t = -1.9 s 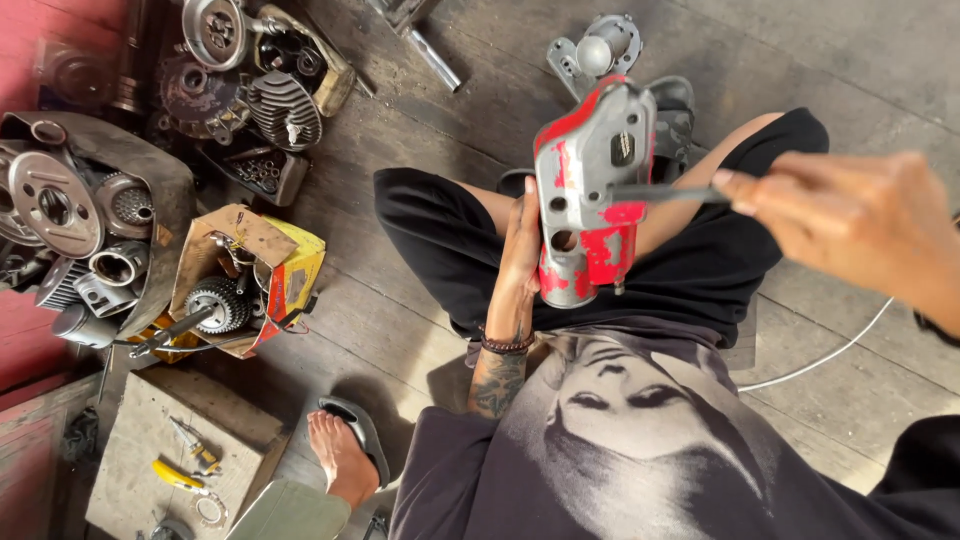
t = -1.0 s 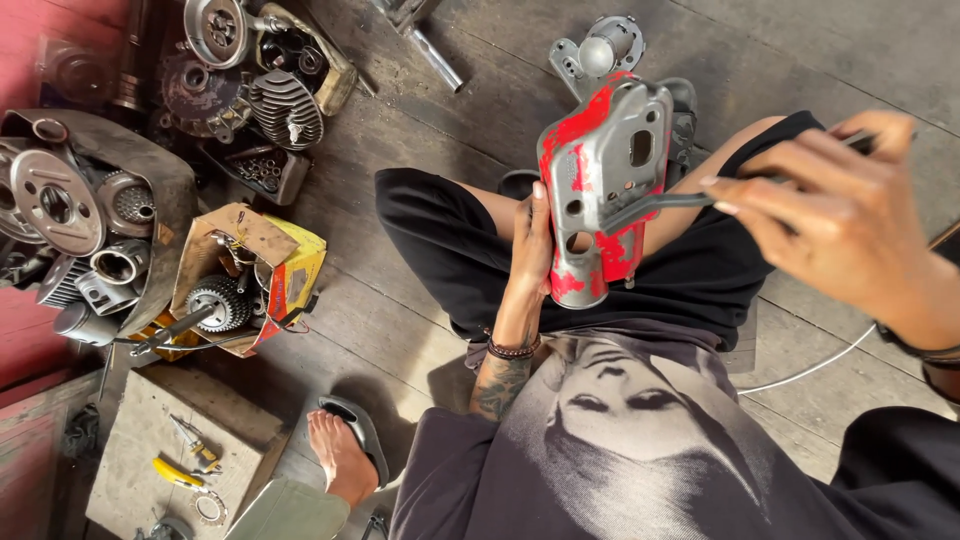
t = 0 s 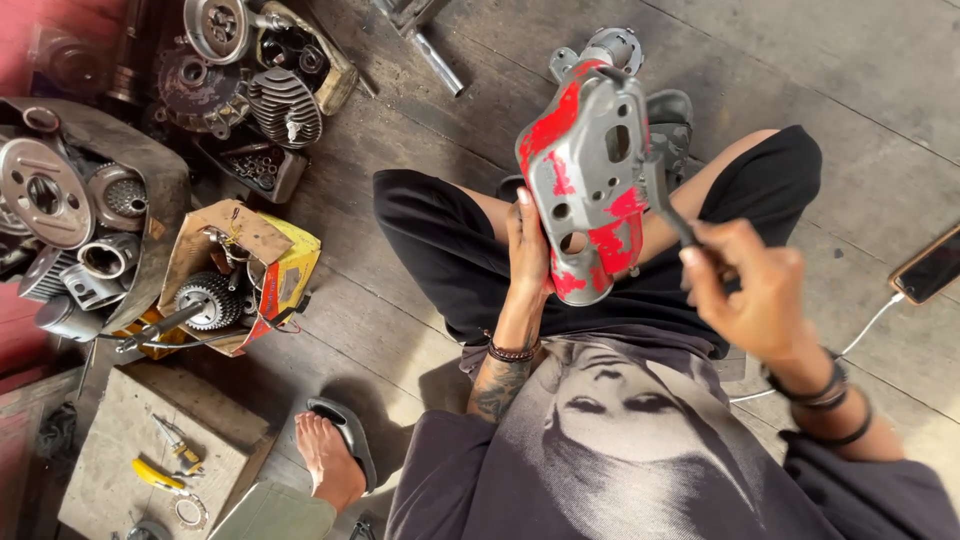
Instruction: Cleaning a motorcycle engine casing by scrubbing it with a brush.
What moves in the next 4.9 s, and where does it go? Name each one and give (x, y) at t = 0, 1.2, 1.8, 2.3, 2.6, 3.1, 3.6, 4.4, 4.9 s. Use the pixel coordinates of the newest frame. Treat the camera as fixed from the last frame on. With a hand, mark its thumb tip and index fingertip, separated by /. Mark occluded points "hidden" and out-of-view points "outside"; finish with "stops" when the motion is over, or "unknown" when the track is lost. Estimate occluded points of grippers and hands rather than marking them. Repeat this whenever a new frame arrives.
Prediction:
red and silver engine casing: (585, 180) (636, 206) (633, 208) (635, 212) (638, 209) (633, 214) (624, 210) (594, 162) (568, 133)
dark-handled wire brush: (682, 228) (743, 149) (697, 188) (688, 166) (688, 142) (674, 159) (635, 212) (659, 220) (643, 259)
left hand: (524, 198)/(544, 196) (576, 211)/(597, 220) (585, 214)/(603, 227) (578, 210)/(604, 221) (573, 208)/(603, 224) (573, 209)/(597, 235) (587, 211)/(611, 220) (526, 185)/(555, 184) (497, 161)/(544, 151)
right hand: (698, 245)/(701, 226) (791, 139)/(740, 157) (753, 184)/(693, 197) (723, 167)/(666, 179) (734, 125)/(678, 141) (710, 139)/(665, 150) (698, 146)/(664, 166) (683, 178)/(662, 184) (668, 235)/(655, 238)

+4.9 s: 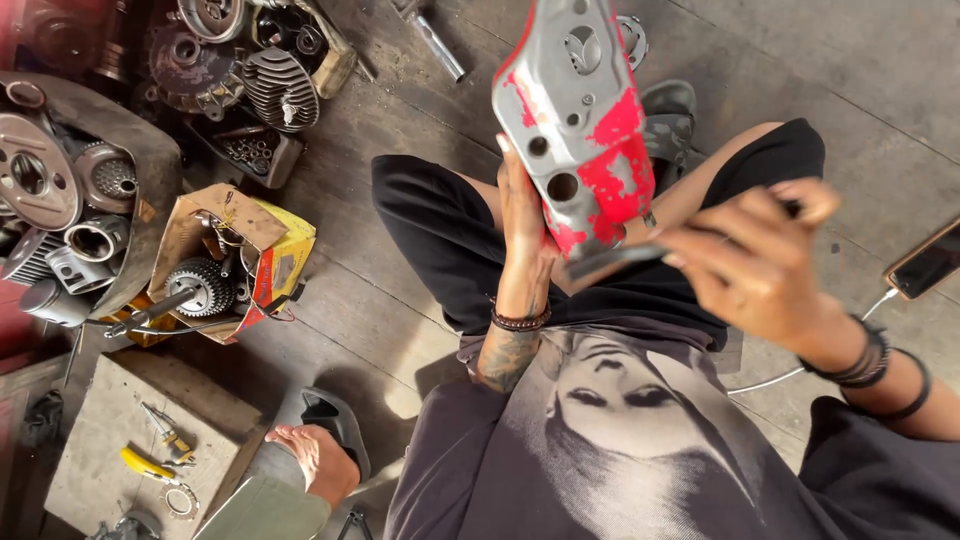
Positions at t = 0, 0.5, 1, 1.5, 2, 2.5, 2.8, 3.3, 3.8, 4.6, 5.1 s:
red and silver engine casing: (578, 120) (571, 129) (578, 123) (592, 131) (550, 126) (571, 141) (560, 131) (556, 130) (516, 131) (671, 236) (618, 207)
dark-handled wire brush: (653, 251) (660, 253) (670, 232) (687, 196) (644, 256) (687, 201) (670, 212) (650, 235) (781, 202) (789, 168) (769, 286)
left hand: (504, 147)/(552, 138) (500, 147)/(547, 133) (511, 148)/(546, 168) (522, 156)/(563, 165) (489, 159)/(528, 146) (499, 167)/(540, 155) (492, 168)/(527, 153) (489, 167)/(526, 149) (476, 174)/(513, 156) (600, 168)/(616, 146) (544, 174)/(551, 139)
right hand: (679, 227)/(666, 230) (685, 234)/(672, 237) (689, 210)/(671, 219) (693, 185)/(683, 193) (662, 266)/(666, 256) (698, 219)/(706, 221) (677, 242)/(684, 235) (664, 257)/(672, 249) (779, 225)/(787, 214) (740, 206)/(764, 180) (719, 207)/(704, 208)

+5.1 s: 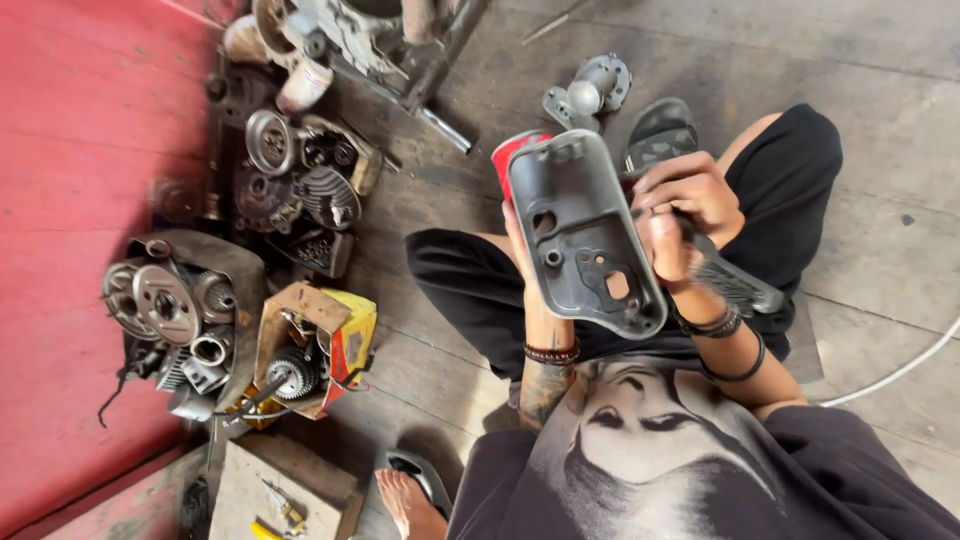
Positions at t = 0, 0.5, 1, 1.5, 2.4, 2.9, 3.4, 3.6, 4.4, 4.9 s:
red and silver engine casing: (579, 229) (552, 175) (635, 187) (529, 162) (531, 159) (554, 155) (561, 160) (561, 163) (550, 169) (554, 172)
dark-handled wire brush: (717, 267) (629, 231) (661, 25) (680, 213) (617, 264) (618, 262) (632, 252) (615, 268) (603, 267) (610, 227)
left hand: (512, 217)/(523, 186) (557, 229)/(547, 216) (566, 213)/(595, 222) (509, 213)/(538, 191) (529, 215)/(538, 176) (556, 220)/(543, 172) (560, 223)/(553, 177) (562, 230)/(547, 173) (545, 233)/(547, 184) (544, 229)/(552, 189)
right hand: (643, 209)/(641, 212) (650, 161)/(625, 185) (665, 86)/(611, 81) (693, 224)/(664, 218) (639, 283)/(614, 289) (631, 277)/(605, 273) (637, 247)/(617, 264) (620, 273)/(611, 301) (611, 278)/(620, 309) (615, 263)/(609, 286)

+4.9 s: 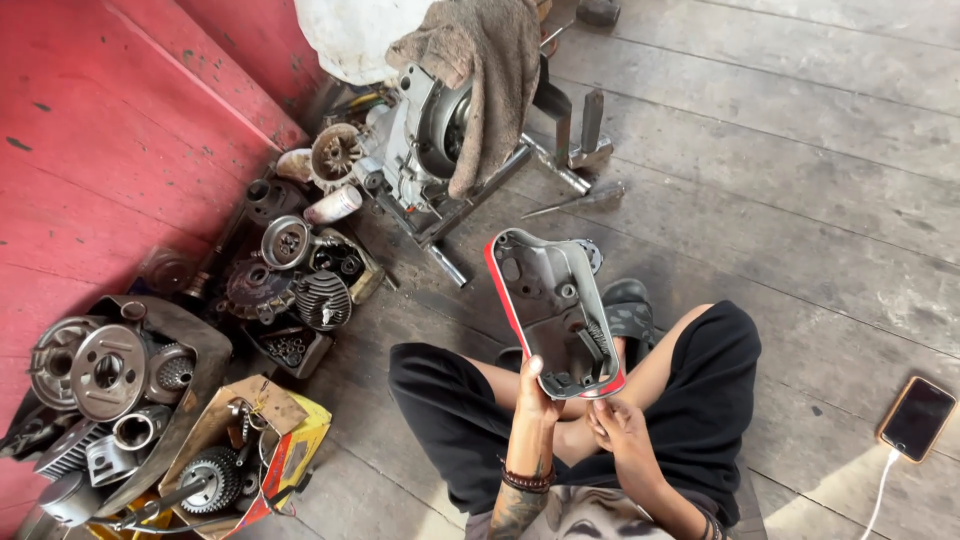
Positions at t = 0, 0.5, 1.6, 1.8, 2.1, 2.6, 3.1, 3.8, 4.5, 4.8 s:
red and silver engine casing: (555, 315) (552, 309) (552, 309) (558, 305) (538, 310) (545, 316) (550, 312) (524, 313) (511, 313) (508, 313)
dark-handled wire brush: (597, 368) (600, 392) (604, 404) (597, 382) (589, 398) (592, 406) (586, 386) (608, 429) (595, 410) (607, 410)
left hand: (541, 360)/(550, 330) (536, 373)/(542, 345) (543, 386)/(533, 337) (558, 382)/(538, 335) (544, 378)/(530, 334) (557, 379)/(533, 335) (550, 383)/(537, 347) (513, 381)/(535, 347) (514, 379)/(513, 346) (506, 374)/(515, 348)
right hand: (599, 401)/(591, 422) (601, 422)/(598, 425) (615, 425)/(609, 417) (600, 417)/(598, 404) (601, 416)/(588, 402) (592, 428)/(579, 425) (591, 419)/(578, 419) (631, 440)/(622, 468) (618, 433)/(599, 450) (628, 432)/(605, 434)

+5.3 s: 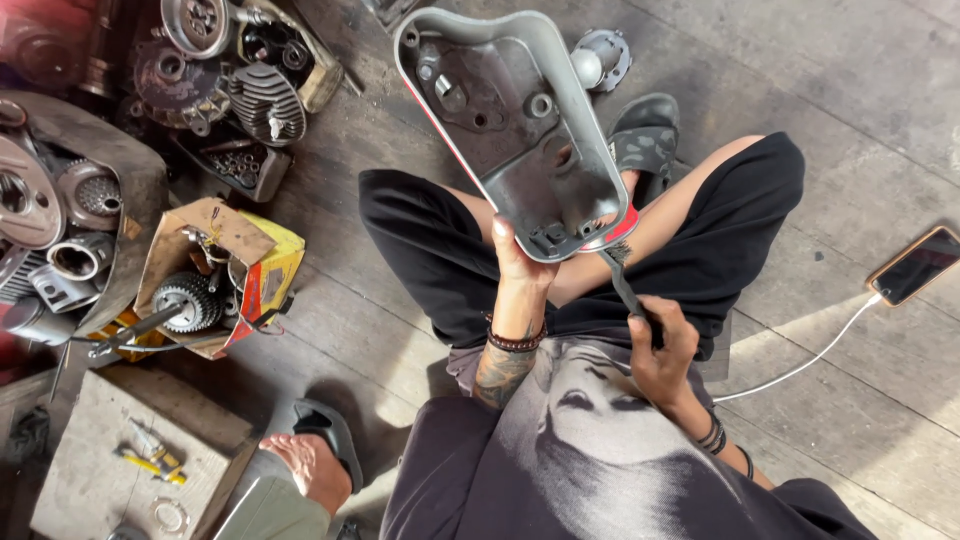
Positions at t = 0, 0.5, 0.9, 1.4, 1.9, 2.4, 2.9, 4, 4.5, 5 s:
red and silver engine casing: (513, 132) (532, 139) (609, 159) (589, 172) (600, 170) (577, 183) (574, 174) (564, 147) (516, 152) (507, 121)
dark-handled wire brush: (630, 297) (651, 308) (702, 210) (657, 239) (707, 212) (705, 227) (667, 202) (645, 176) (735, 183) (694, 188)
left hand: (495, 205)/(553, 162) (474, 202)/(527, 184) (533, 219)/(577, 181) (519, 211)/(556, 206) (537, 224)/(572, 206) (542, 204)/(570, 195) (514, 231)/(546, 229) (548, 225)/(551, 178) (515, 154)/(505, 159) (517, 125)/(484, 119)
right hand: (636, 307)/(637, 294) (673, 326)/(689, 301) (743, 231)/(756, 212) (703, 248)/(699, 248) (774, 244)/(737, 217) (728, 215)/(714, 196) (702, 225)/(698, 214) (672, 221)/(669, 189) (744, 214)/(729, 193) (703, 214)/(700, 198)

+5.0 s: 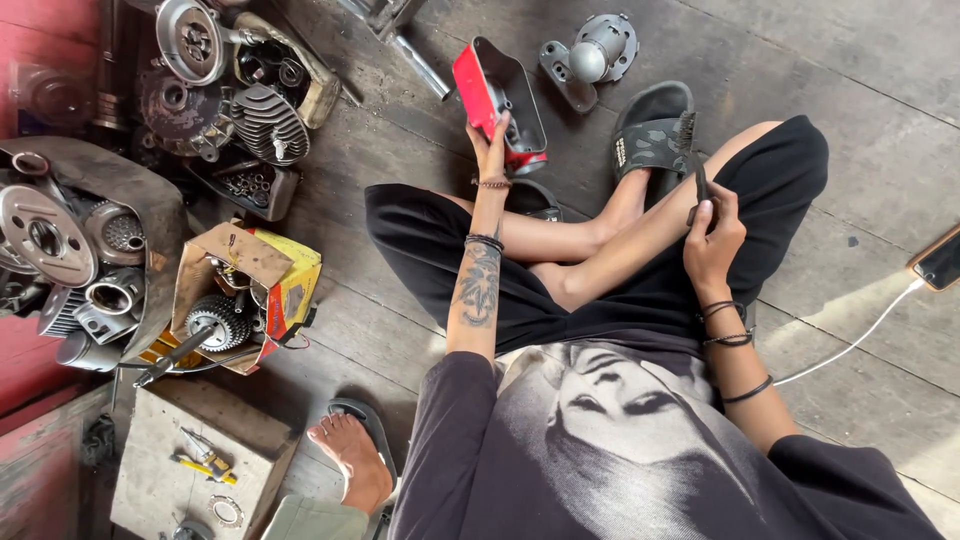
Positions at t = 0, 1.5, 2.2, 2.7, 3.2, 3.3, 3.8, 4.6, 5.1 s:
red and silver engine casing: (499, 102) (561, 157) (558, 157) (556, 163) (556, 163) (556, 163) (556, 163) (567, 160) (572, 159)
dark-handled wire brush: (698, 172) (590, 181) (598, 182) (610, 190) (612, 176) (612, 174) (612, 172) (626, 155) (623, 134)
small silver piston: (586, 62) hidden hidden hidden (600, 9) (600, 14) (563, 33) hidden hidden
left hand: (508, 110)/(475, 104) (574, 191)/(555, 127) (567, 187)/(553, 125) (583, 90)/(586, 58) (585, 42)/(583, 28) (575, 52)/(575, 38) (546, 84)/(549, 58) (572, 188)/(560, 133) (579, 186)/(562, 133)
right hand: (708, 200)/(704, 182) (600, 193)/(598, 198) (606, 190)/(602, 194) (607, 192)/(602, 203) (623, 185)/(611, 193) (623, 185)/(611, 192) (618, 185)/(610, 191) (641, 158)/(650, 164) (624, 129)/(645, 124)

